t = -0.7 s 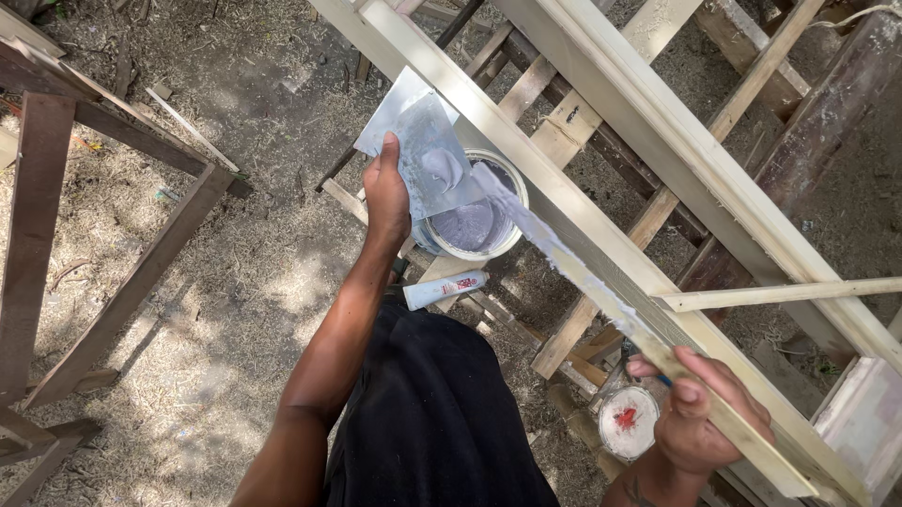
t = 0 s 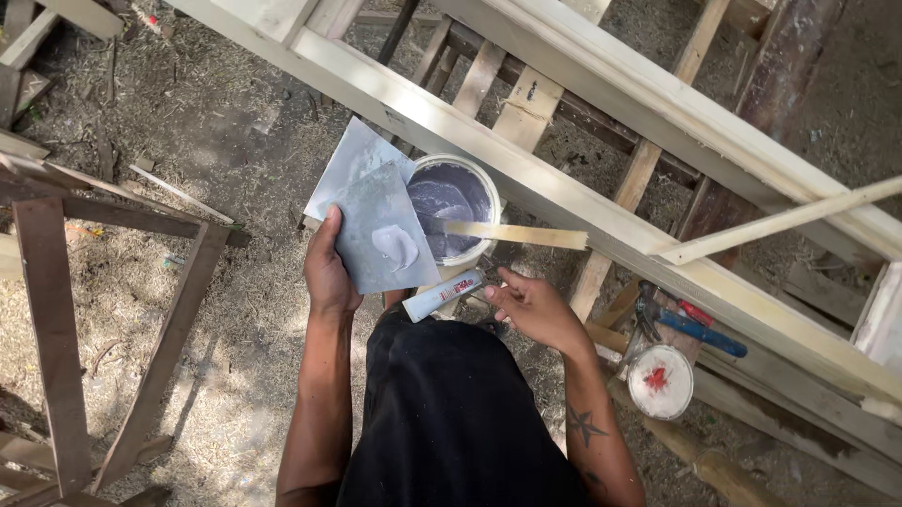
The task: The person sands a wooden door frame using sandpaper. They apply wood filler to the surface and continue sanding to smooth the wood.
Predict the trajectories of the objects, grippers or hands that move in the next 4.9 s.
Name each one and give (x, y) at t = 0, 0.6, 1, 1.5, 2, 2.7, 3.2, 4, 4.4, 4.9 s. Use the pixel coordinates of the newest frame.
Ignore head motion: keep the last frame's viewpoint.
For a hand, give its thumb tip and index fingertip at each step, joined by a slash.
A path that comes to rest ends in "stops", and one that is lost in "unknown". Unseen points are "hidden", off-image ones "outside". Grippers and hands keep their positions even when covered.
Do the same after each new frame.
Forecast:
wooden stirring stick: (500, 232) (500, 232) (484, 229) (545, 228) (637, 236) (566, 312) (489, 234) stops
metal scraper plate with a blob of filler: (383, 232) (472, 265) (401, 243) (330, 220) (417, 173) (412, 166) (362, 184) (586, 401) (607, 416) (604, 410)
plain metal scraper plate: (352, 166) (472, 188) (378, 170) (285, 175) (378, 132) (369, 136) (308, 142) (609, 345) (682, 393) (687, 435)
left hand: (329, 209)/(356, 193) (430, 226)/(457, 230) (348, 212)/(374, 200) (274, 209)/(301, 198) (372, 157)/(399, 170) (376, 154)/(402, 180) (305, 176)/(329, 164) (605, 362)/(589, 386) (630, 378)/(619, 396) (626, 371)/(630, 380)
right hand: (490, 285)/(505, 264) (525, 291)/(536, 262) (521, 222)/(513, 212) (623, 228)/(597, 227) (772, 278)/(727, 259) (640, 404)/(630, 377) (506, 280)/(513, 263) (656, 376)/(629, 352) (697, 414)/(695, 401) (696, 450)/(736, 435)

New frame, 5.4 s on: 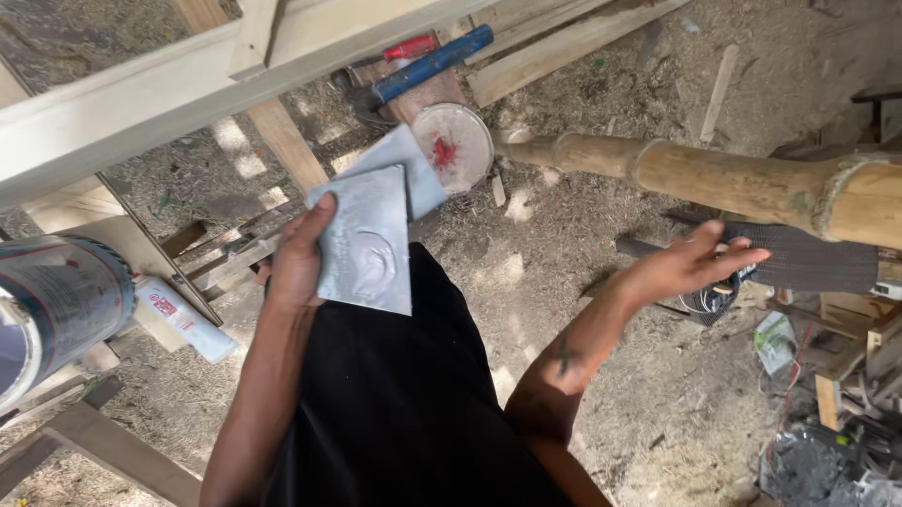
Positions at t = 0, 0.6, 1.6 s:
metal scraper plate with a blob of filler: (362, 239) (381, 230) (333, 248)
plain metal scraper plate: (403, 166) (417, 156) (468, 147)
left hand: (329, 200)/(357, 203) (348, 186)/(381, 191) (290, 225)/(323, 219)
right hand: (720, 219)/(772, 242) (458, 207)/(452, 177) (485, 154)/(472, 143)

